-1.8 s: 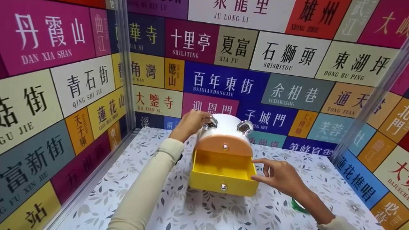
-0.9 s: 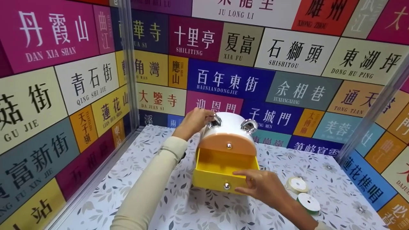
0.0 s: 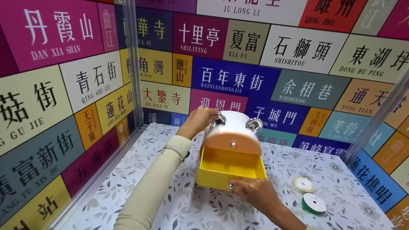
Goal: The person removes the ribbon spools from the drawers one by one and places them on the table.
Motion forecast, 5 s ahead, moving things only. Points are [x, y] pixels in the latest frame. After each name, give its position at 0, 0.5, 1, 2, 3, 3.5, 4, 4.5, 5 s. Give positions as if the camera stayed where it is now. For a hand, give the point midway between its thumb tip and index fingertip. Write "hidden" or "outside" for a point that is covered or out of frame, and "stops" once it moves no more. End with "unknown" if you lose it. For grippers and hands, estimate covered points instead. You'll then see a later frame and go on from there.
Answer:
yellow drawer: [231, 174] [231, 173] [231, 166] [230, 159] stops
right hand: [235, 182] [235, 180] [234, 171] [234, 160] [233, 170] [230, 174] stops

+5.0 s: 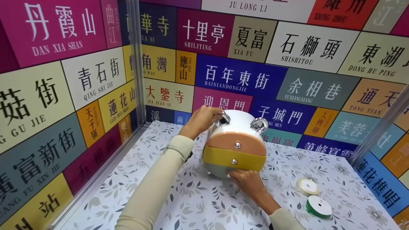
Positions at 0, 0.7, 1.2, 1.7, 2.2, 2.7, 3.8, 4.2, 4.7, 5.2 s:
gray-green drawer: [226, 172] [226, 172] [226, 174] [228, 178] [230, 185] [231, 188] [229, 191] stops
right hand: [233, 173] [236, 171] [235, 174] [234, 181] [234, 196] [235, 204] [236, 189] [236, 188] [233, 190] [234, 191]

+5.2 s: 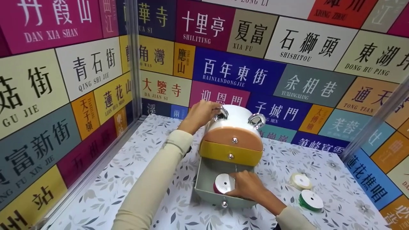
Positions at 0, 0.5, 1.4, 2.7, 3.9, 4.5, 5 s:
red ribbon spool: [224, 184] [234, 180] [290, 182] [287, 191] hidden [289, 192] [289, 192]
right hand: [230, 184] [239, 179] [294, 180] [294, 187] [253, 177] [229, 199] [228, 202]

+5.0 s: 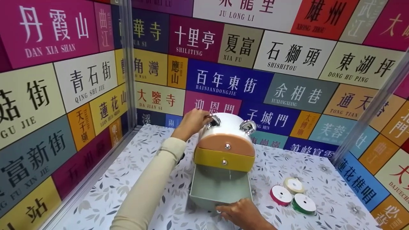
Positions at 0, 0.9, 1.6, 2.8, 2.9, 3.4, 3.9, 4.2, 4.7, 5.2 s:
gray-green drawer: [220, 188] [221, 184] [220, 181] [219, 179] [220, 178] [219, 177] [219, 176] stops
right hand: [223, 208] [224, 196] [223, 190] [223, 184] [223, 184] [223, 182] [222, 180] [222, 179] [222, 177] [222, 175]

